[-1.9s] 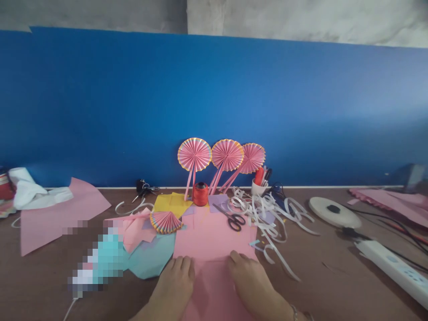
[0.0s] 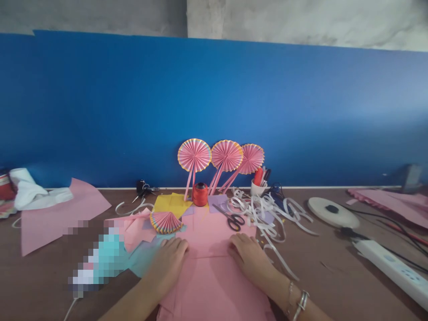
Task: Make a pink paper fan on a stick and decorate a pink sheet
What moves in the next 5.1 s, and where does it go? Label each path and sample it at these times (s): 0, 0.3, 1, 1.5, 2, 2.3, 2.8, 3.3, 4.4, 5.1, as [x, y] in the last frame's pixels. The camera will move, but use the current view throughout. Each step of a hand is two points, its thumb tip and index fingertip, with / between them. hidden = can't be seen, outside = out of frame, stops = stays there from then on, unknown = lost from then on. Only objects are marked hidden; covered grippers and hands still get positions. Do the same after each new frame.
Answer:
left hand: [183, 251]/[187, 255] [193, 261]/[207, 255] [185, 264]/[189, 269] [185, 256]/[192, 261] [186, 263]/[195, 260] [185, 265]/[203, 253] [189, 267]/[201, 254] [182, 261]/[191, 263] [180, 251]/[185, 253] [177, 263]/[187, 264]
right hand: [234, 247]/[232, 249] [224, 259]/[215, 254] [227, 258]/[228, 262] [232, 250]/[227, 252] [227, 257]/[225, 257] [228, 262]/[217, 251] [236, 264]/[222, 254] [237, 262]/[231, 265] [235, 261]/[228, 263] [235, 255]/[228, 260]

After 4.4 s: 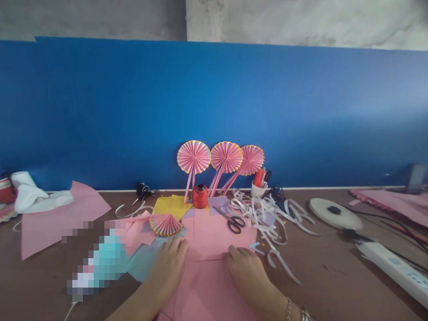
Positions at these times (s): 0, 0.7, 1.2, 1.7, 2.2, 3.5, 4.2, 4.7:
left hand: [180, 254]/[185, 256] [177, 267]/[187, 267] [172, 263]/[183, 266] [183, 253]/[194, 255] [190, 261]/[196, 263] [185, 252]/[195, 256] [185, 265]/[203, 250] [179, 266]/[188, 258]
right hand: [235, 264]/[229, 266] [236, 258]/[229, 263] [236, 258]/[228, 262] [230, 249]/[223, 253] [227, 257]/[224, 259] [229, 247]/[223, 251] [228, 261]/[212, 250] [235, 257]/[228, 259]

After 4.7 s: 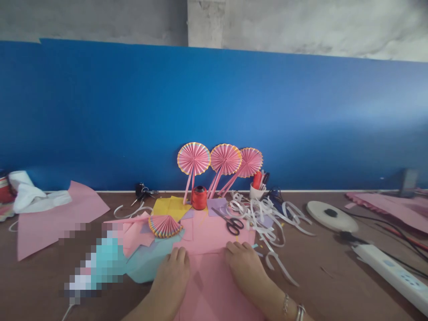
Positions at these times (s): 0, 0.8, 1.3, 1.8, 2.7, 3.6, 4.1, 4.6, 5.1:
pink paper rolled into a stick: [207, 250] [207, 249] [208, 250] [208, 247] [207, 246] [206, 239] [198, 212] [174, 203] [203, 228]
left hand: [177, 268]/[187, 260] [178, 257]/[186, 256] [180, 257]/[189, 261] [182, 251]/[191, 254] [182, 247]/[189, 252] [191, 237]/[200, 239] [202, 203]/[209, 208] [169, 187]/[177, 190] [188, 193]/[196, 196]
right hand: [234, 258]/[226, 260] [233, 252]/[229, 257] [231, 252]/[229, 256] [232, 247]/[225, 250] [228, 241]/[225, 246] [216, 239]/[214, 249] [204, 215]/[205, 231] [217, 214]/[217, 223] [198, 222]/[195, 237]

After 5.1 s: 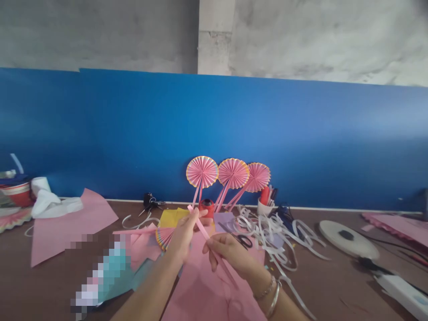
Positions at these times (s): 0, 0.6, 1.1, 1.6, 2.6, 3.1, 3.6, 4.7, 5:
pink paper rolled into a stick: [211, 244] [197, 232] [202, 242] [220, 235] [229, 238] [226, 241] [209, 250] [208, 259] [210, 261]
pleated pink fan with yellow edge: [165, 238] [165, 238] [165, 238] [178, 240] [214, 223] [212, 225] [191, 219] [204, 226] [204, 226]
left hand: [197, 206]/[204, 210] [174, 199]/[182, 203] [186, 199]/[194, 205] [176, 229]/[179, 227] [210, 219]/[213, 206] [209, 213]/[215, 210] [184, 206]/[185, 204] [195, 205]/[197, 203] [195, 205]/[200, 205]
right hand: [207, 238]/[203, 254] [208, 246]/[206, 259] [213, 228]/[207, 222] [214, 234]/[210, 238] [215, 229]/[219, 236] [206, 233]/[211, 232] unknown

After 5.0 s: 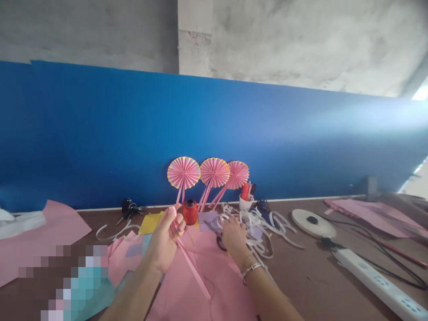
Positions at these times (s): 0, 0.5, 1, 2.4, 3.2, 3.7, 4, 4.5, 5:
pink paper rolled into a stick: [190, 261] [182, 269] [175, 227] [167, 251] [170, 231] [164, 242] [161, 258] [183, 265] [194, 255]
pleated pink fan with yellow edge: [177, 227] [176, 232] [180, 222] [166, 222] [170, 226] [164, 239] [164, 221] [184, 230] [187, 229]
short white tape strip: hidden [213, 202] [193, 215] [190, 219] [191, 218] [194, 216] [191, 224] [199, 223] [192, 227]
left hand: [175, 207]/[180, 206] [180, 210]/[183, 213] [191, 221]/[188, 207] [183, 216]/[181, 221] [183, 220]/[183, 224] [171, 225]/[174, 226] [180, 214]/[178, 219] [182, 209]/[187, 206] [179, 213]/[195, 214]
right hand: [227, 228]/[223, 226] [217, 211]/[214, 215] [201, 226]/[197, 231] [202, 227]/[197, 238] [201, 225]/[198, 238] [210, 221]/[209, 232] [206, 226]/[200, 227] [203, 222]/[205, 228] [195, 231]/[194, 231]

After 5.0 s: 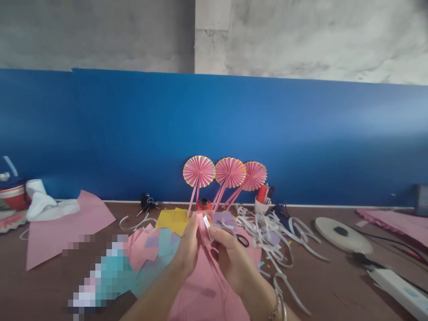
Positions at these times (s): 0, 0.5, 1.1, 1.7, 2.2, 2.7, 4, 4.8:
pink paper rolled into a stick: [209, 254] [211, 256] [212, 257] [213, 255] [213, 257] [221, 262] [231, 247] [202, 246]
left hand: [195, 211]/[211, 213] [200, 214]/[211, 213] [205, 217]/[210, 226] [200, 215]/[207, 226] [201, 216]/[208, 227] [203, 215]/[208, 218] [207, 221]/[209, 220] [211, 225]/[211, 225]
right hand: [211, 230]/[209, 230] [209, 232]/[207, 232] [206, 231]/[205, 237] [202, 230]/[208, 245] [203, 232]/[212, 247] [205, 229]/[208, 240] [217, 235]/[218, 239] [214, 225]/[211, 235]

